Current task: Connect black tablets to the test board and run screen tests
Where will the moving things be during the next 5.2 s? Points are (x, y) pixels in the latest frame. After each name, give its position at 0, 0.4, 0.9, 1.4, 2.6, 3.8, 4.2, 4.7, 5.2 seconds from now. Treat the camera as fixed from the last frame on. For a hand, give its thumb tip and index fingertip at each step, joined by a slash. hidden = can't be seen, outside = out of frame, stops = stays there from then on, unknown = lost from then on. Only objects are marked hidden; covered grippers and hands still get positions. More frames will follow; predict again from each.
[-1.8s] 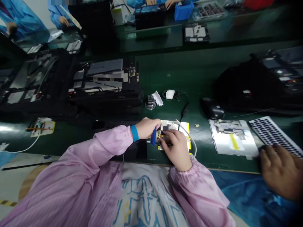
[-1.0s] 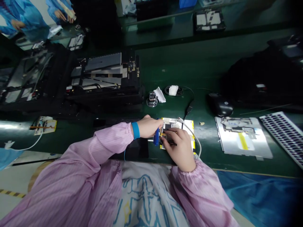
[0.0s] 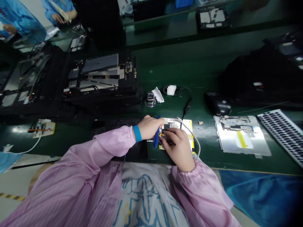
blue pen: (157, 136) (157, 135) (157, 132) (154, 139) (156, 139) (156, 138) (156, 138) (94, 135) (81, 141)
black tablet: (128, 145) (128, 145) (128, 145) (128, 145) (128, 145) (128, 145) (128, 145) (119, 141) (121, 144)
left hand: (160, 130)/(159, 130) (161, 129)/(160, 130) (169, 128)/(162, 127) (156, 133)/(156, 135) (155, 134)/(157, 135) (157, 134)/(158, 134) (158, 133)/(157, 135) (100, 127)/(95, 128) (90, 133)/(84, 134)
right hand: (162, 137)/(162, 132) (162, 138)/(160, 131) (170, 140)/(168, 138) (171, 139)/(168, 138) (166, 142)/(163, 135) (165, 142)/(162, 135) (165, 143)/(162, 136) (167, 142)/(161, 136) (170, 136)/(168, 130)

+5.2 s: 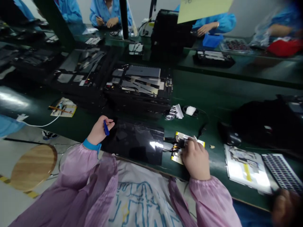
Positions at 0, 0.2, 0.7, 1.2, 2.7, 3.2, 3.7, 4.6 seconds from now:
right hand: (186, 148)/(185, 142) (186, 150)/(184, 144) (148, 166)/(145, 152) (137, 159)/(137, 147) (133, 154)/(135, 138) (133, 158)/(131, 146) (142, 156)/(141, 145) (185, 145)/(187, 141)

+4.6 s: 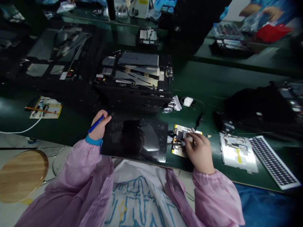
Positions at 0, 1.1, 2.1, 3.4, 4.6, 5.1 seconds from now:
blue pen: (96, 124) (104, 120) (177, 134) (178, 135) (179, 136) (126, 128)
black tablet: (135, 139) (129, 137) (146, 139) (146, 139) (146, 139) (139, 137)
left hand: (111, 117)/(104, 119) (115, 115)/(107, 116) (177, 132)/(178, 130) (177, 131)/(178, 130) (179, 131)/(179, 131) (137, 122)/(130, 121)
right hand: (186, 138)/(187, 133) (184, 136)/(190, 128) (185, 139)/(177, 134) (184, 141)/(181, 136) (181, 142)/(179, 134) (186, 139)/(191, 129)

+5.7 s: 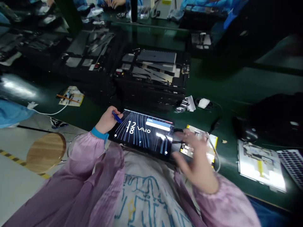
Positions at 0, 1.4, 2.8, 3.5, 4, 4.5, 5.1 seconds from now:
blue pen: (116, 117) (114, 114) (109, 113) (109, 112) (110, 112) (112, 115) (110, 112)
clear protective film: hidden hidden (147, 149) (176, 138) (176, 137) (176, 135) (142, 144)
left hand: (123, 115)/(116, 114) (121, 109)/(117, 111) (121, 110)/(115, 110) (122, 109)/(116, 109) (122, 109)/(117, 110) (124, 113)/(117, 111) (121, 109)/(116, 109)
right hand: (184, 149)/(189, 135) (133, 129)/(133, 116) (170, 160)/(165, 152) (219, 143)/(204, 137) unknown

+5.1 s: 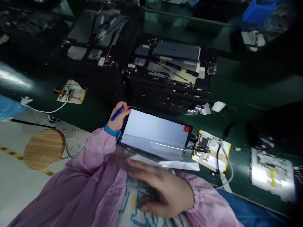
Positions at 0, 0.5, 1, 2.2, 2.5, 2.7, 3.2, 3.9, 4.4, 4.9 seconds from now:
blue pen: (117, 113) (116, 112) (115, 112) (117, 111) (117, 112) (117, 112) (118, 112) (116, 110) (115, 107) (118, 105)
white cable: (229, 163) (229, 163) (229, 163) (229, 163) (229, 163) (229, 163) (229, 163) (225, 147) (212, 150) (206, 151)
clear protective film: (160, 155) (152, 137) hidden hidden hidden hidden hidden hidden hidden hidden
left hand: (131, 110)/(124, 110) (129, 105)/(124, 110) (129, 106)/(124, 109) (130, 107)/(125, 108) (130, 108)/(126, 109) (131, 108)/(126, 109) (132, 108)/(126, 109) (132, 106)/(126, 106) (133, 104)/(125, 103) (134, 104)/(126, 102)
right hand: (143, 214)/(128, 175) (156, 147)/(150, 146) (181, 155)/(189, 137) (176, 156)/(185, 133) (178, 156)/(193, 131) (166, 156)/(175, 136) (160, 157)/(152, 150) (222, 141)/(224, 142) (202, 141)/(197, 146) (198, 142)/(194, 149)

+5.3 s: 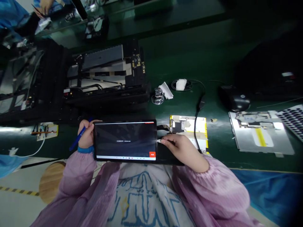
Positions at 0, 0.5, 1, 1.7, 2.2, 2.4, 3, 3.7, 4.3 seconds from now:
blue pen: (79, 136) (79, 139) (77, 141) (76, 141) (76, 142) (76, 142) (77, 140) (77, 140) (79, 137)
white cable: (170, 144) (166, 145) (163, 147) (159, 148) (163, 150) (164, 151) (205, 126) (199, 182) hidden
left hand: (95, 124)/(87, 127) (91, 125)/(86, 130) (88, 127)/(83, 131) (87, 127)/(83, 131) (88, 128)/(84, 132) (89, 128)/(84, 132) (90, 127)/(85, 131) (91, 125)/(85, 129) (95, 123)/(87, 126)
right hand: (160, 139)/(162, 147) (157, 140)/(159, 147) (157, 141)/(156, 139) (155, 144)/(153, 143) (158, 149)/(155, 145) (158, 150)/(156, 146) (190, 123)/(197, 125) (185, 150)/(190, 156) (181, 150)/(184, 153)

